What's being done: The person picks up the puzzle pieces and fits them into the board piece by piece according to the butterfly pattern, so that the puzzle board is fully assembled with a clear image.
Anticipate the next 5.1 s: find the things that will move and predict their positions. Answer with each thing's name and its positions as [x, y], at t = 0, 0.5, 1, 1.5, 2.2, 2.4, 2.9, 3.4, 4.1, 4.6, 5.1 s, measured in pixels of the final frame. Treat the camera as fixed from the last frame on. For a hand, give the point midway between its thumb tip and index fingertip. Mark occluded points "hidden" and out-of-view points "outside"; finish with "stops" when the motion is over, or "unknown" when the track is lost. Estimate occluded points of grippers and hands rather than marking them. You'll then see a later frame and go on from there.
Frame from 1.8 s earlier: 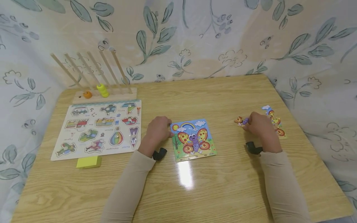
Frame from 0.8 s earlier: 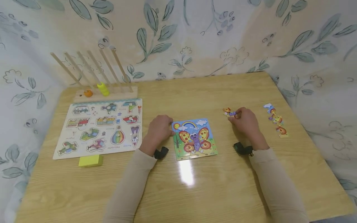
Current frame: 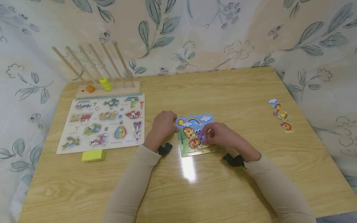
blue cloud corner puzzle piece: [274, 103] [274, 103] [274, 103] [274, 103] [274, 103] [274, 103] [272, 102] [253, 103] [206, 120] stops

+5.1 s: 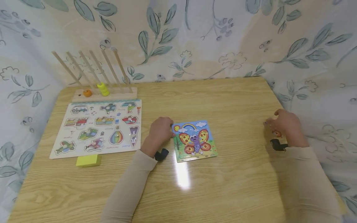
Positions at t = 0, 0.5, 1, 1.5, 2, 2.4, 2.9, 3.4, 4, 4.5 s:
yellow spotted wing puzzle piece: [269, 123] [266, 121] [222, 124] [204, 136] stops
red round wing corner puzzle piece: [277, 133] [277, 133] [277, 133] [277, 133] [277, 133] [277, 133] [277, 133] [272, 130] [267, 127] [259, 130]
right hand: [271, 118] [268, 122] [230, 122] [210, 136] [210, 136] [209, 134] [211, 136] [277, 128] [271, 129] [261, 129]

